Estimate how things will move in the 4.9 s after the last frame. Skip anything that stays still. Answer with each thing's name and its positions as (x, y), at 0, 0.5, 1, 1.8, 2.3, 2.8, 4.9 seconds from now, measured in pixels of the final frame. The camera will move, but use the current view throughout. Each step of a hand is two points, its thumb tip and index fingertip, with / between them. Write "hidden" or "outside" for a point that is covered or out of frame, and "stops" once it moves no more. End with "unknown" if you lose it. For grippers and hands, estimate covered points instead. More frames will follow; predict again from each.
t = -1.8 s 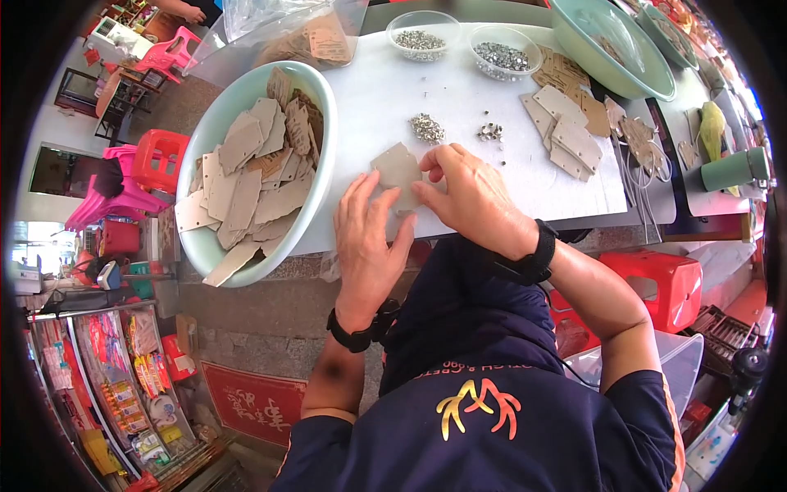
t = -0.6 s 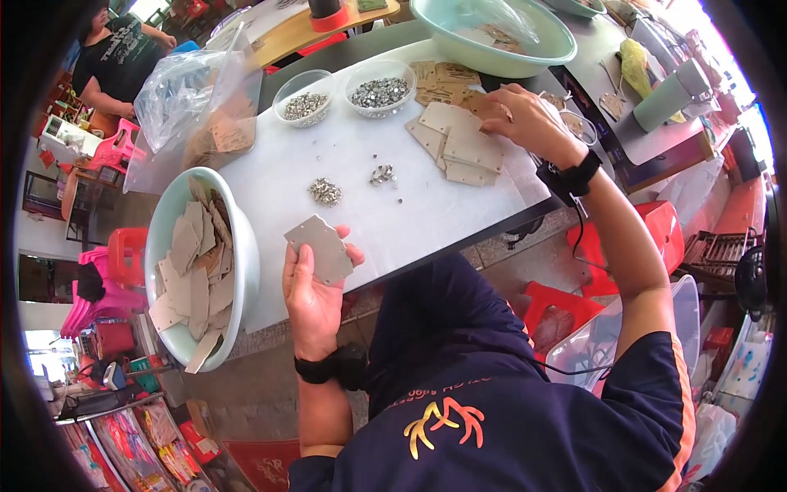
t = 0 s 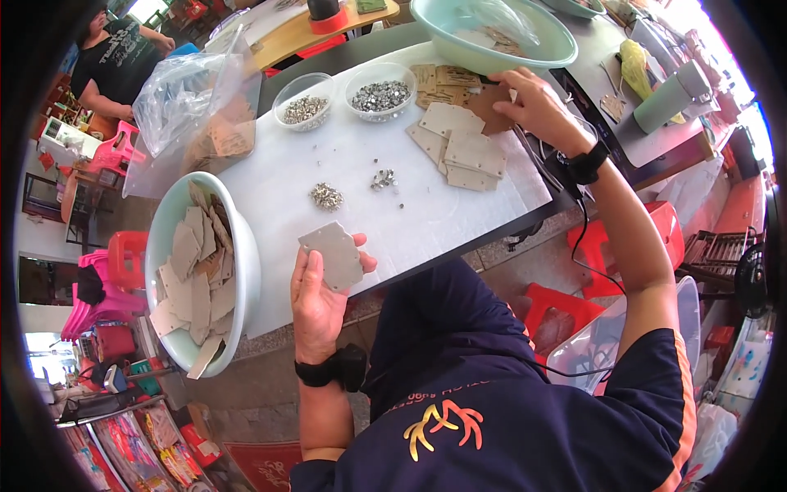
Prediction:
grey cardboard backing card with holes: (332, 255) (351, 238) (342, 235) (357, 217) (365, 256) (366, 250) (360, 249)
brown printed kraft tag: (492, 107) (401, 216) (370, 247) (365, 256) (385, 250) (397, 271) (385, 241)
left hand: (311, 255)/(335, 233) (318, 235)/(335, 194) (318, 237)/(343, 193) (350, 242)/(355, 199) (358, 255)/(373, 232) (366, 255)/(372, 246) (372, 255)/(363, 245)
right hand: (500, 107)/(494, 81) (445, 232)/(429, 227) (416, 274)/(397, 266) (407, 273)/(393, 259) (398, 218)/(397, 211) (399, 245)/(402, 240) (407, 207)/(404, 213)

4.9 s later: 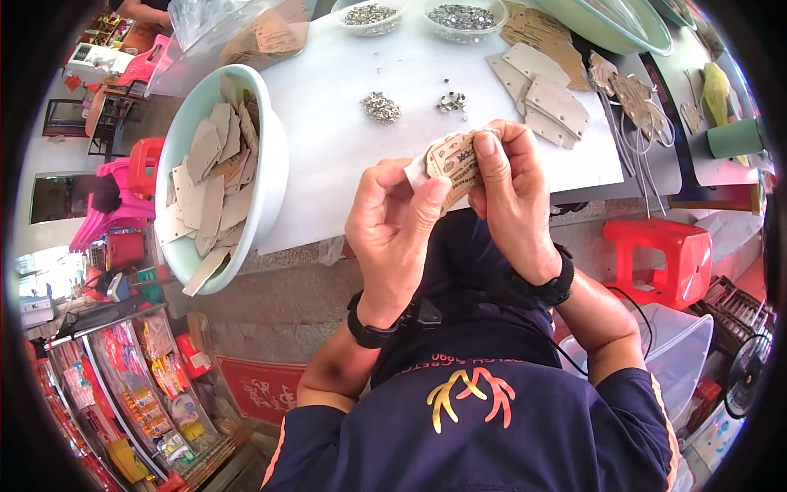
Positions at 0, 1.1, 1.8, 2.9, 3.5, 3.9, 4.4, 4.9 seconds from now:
grey cardboard backing card with holes: (418, 171) (408, 181) (347, 190) (345, 175) (411, 191) (419, 189) (411, 183) (421, 190)
brown printed kraft tag: (455, 167) (457, 195) (395, 196) (393, 185) (455, 218) (465, 220) (450, 211) (459, 221)
left hand: (433, 180)/(424, 167) (419, 185)/(421, 170) (356, 190)/(358, 177) (356, 178)/(360, 163) (427, 203)/(425, 164) (436, 203)/(432, 163) (428, 192)/(419, 156) (433, 203)/(432, 184)
right hand: (485, 136)/(478, 143) (489, 164)/(454, 175) (409, 151)/(413, 174) (381, 86)/(396, 91) (435, 178)/(432, 188) (450, 180)/(443, 190) (452, 191)/(436, 181) (461, 197)/(460, 183)

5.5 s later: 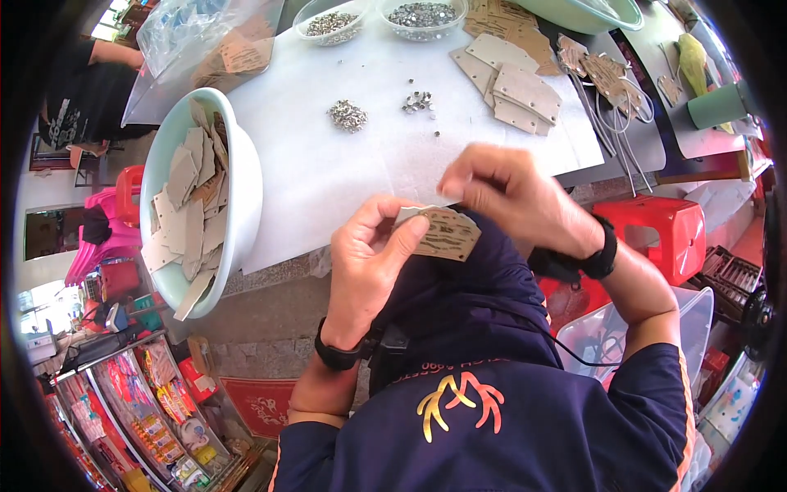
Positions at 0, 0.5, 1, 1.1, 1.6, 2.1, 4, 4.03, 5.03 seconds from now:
grey cardboard backing card with holes: (407, 215) (347, 200) (347, 185) (349, 181) (361, 176) (364, 178) (326, 174) (324, 176) (301, 188)
brown printed kraft tag: (443, 234) (390, 215) (386, 198) (387, 194) (391, 194) (393, 194) (379, 188) (377, 189) (345, 203)
small silver rivet cap: (437, 133) hidden hidden hidden hidden hidden (345, 158) (344, 160) (316, 183)
left hand: (419, 222)/(423, 211) (358, 200)/(360, 192) (360, 186)/(361, 177) (362, 182)/(361, 173) (374, 181)/(373, 169) (376, 183)/(375, 171) (343, 180)/(341, 162) (344, 183)/(344, 162) (336, 205)/(331, 177)
right hand: (455, 191)/(452, 184) (446, 132)/(452, 127) (426, 144)/(432, 136) (405, 175)/(412, 163) (395, 178)/(399, 165) (399, 178)/(399, 166) (409, 186)/(402, 183) (407, 186)/(400, 184) (432, 71)/(438, 66)

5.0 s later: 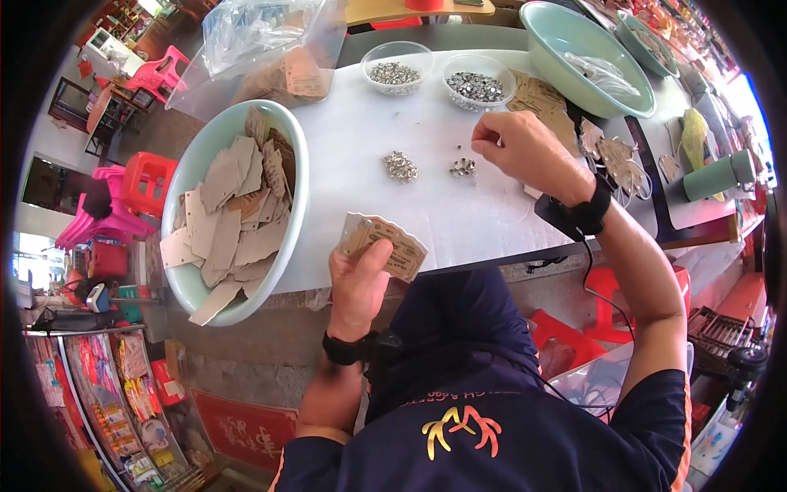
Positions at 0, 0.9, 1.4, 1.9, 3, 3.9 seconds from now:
grey cardboard backing card with holes: (353, 226) (367, 226) (367, 223) (365, 221) (396, 209) (399, 214)
brown printed kraft tag: (391, 247) (400, 246) (400, 244) (399, 242) (428, 241) (430, 247)
small silver rivet cap: (368, 224) (389, 221) (387, 218) (384, 215) (414, 209) (417, 216)
left hand: (382, 247)/(382, 221) (398, 245)/(403, 225) (398, 242)/(401, 221) (396, 240)/(399, 217) (421, 238)/(429, 215) (426, 243)/(425, 219)
right hand: (479, 144)/(483, 138) (411, 115)/(413, 113) (403, 116)/(409, 117) (413, 124)/(422, 123) (453, 225)/(431, 199) (456, 230)/(430, 202)

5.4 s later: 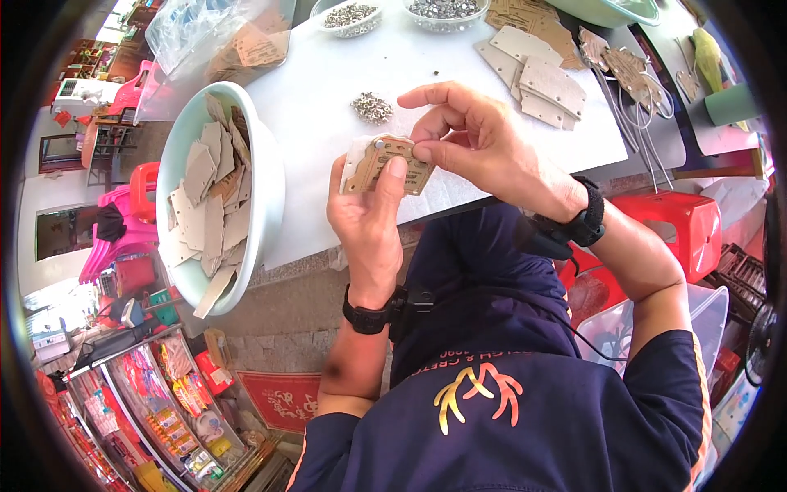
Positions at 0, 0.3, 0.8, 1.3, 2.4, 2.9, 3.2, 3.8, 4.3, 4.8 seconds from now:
grey cardboard backing card with holes: (354, 157) (351, 148) (363, 151) (370, 146) (382, 156) (377, 157) (380, 152) (379, 152) (382, 159) (373, 156)
brown printed kraft tag: (395, 166) (396, 163) (412, 178) (411, 177) (421, 183) (417, 178) (419, 181) (417, 186) (415, 195) (407, 185)
small silver rivet cap: (378, 144) (373, 137) (382, 145) (389, 142) (407, 154) (405, 145) (407, 143) (406, 148) (409, 161) (401, 152)
left hand: (397, 162)/(382, 139) (392, 157)/(378, 132) (398, 177)/(395, 144) (402, 173)/(399, 142) (419, 181)/(412, 155) (423, 172)/(401, 148) (423, 172)/(401, 149) (422, 179)/(400, 152) (421, 193)/(403, 160) (416, 179)/(394, 154)
right hand: (423, 149)/(407, 111) (424, 142)/(405, 103) (441, 148)/(416, 145) (435, 157)/(413, 136) (450, 169)/(426, 153) (445, 155)/(428, 143) (448, 154)/(429, 142) (448, 164)/(425, 154) (445, 174)/(425, 164) (440, 174)/(412, 144)

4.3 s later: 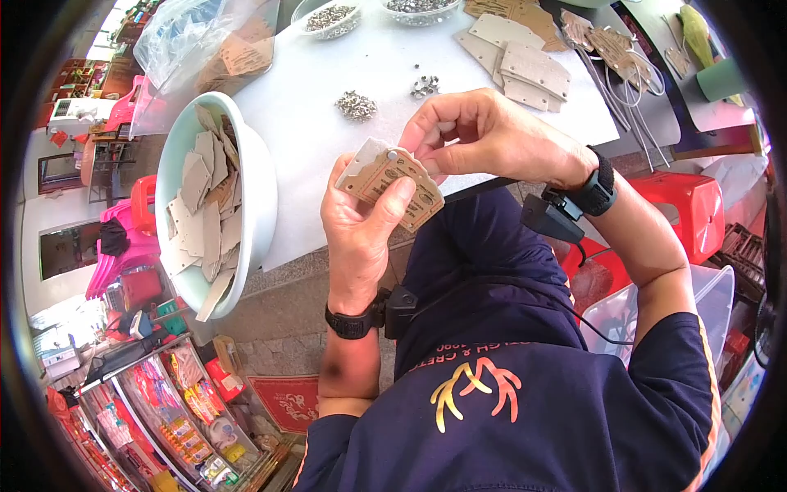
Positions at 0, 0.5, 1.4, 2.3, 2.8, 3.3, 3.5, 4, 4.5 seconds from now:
grey cardboard backing card with holes: (365, 155) (356, 153) (351, 147) (323, 162) (308, 180) (309, 180) (315, 176) stops
brown printed kraft tag: (400, 188) (392, 178) (388, 173) (366, 179) (351, 192) stops
small silver rivet cap: (392, 155) (383, 147) (374, 143) (339, 147) (326, 167) (324, 169) (332, 166) stops
left hand: (406, 185)/(387, 154) (399, 172)/(377, 149) (391, 166)/(373, 144) (366, 172)/(359, 146) (352, 186)/(343, 162) (352, 187)/(345, 163) (355, 186)/(350, 163) stops
right hand: (428, 165)/(408, 157) (423, 165)/(394, 138) (421, 157)/(389, 112) (404, 163)/(397, 160) (397, 161)/(393, 155) (378, 76)/(381, 71) (361, 79)/(363, 75) (367, 80)/(376, 76) (362, 71)/(367, 69)

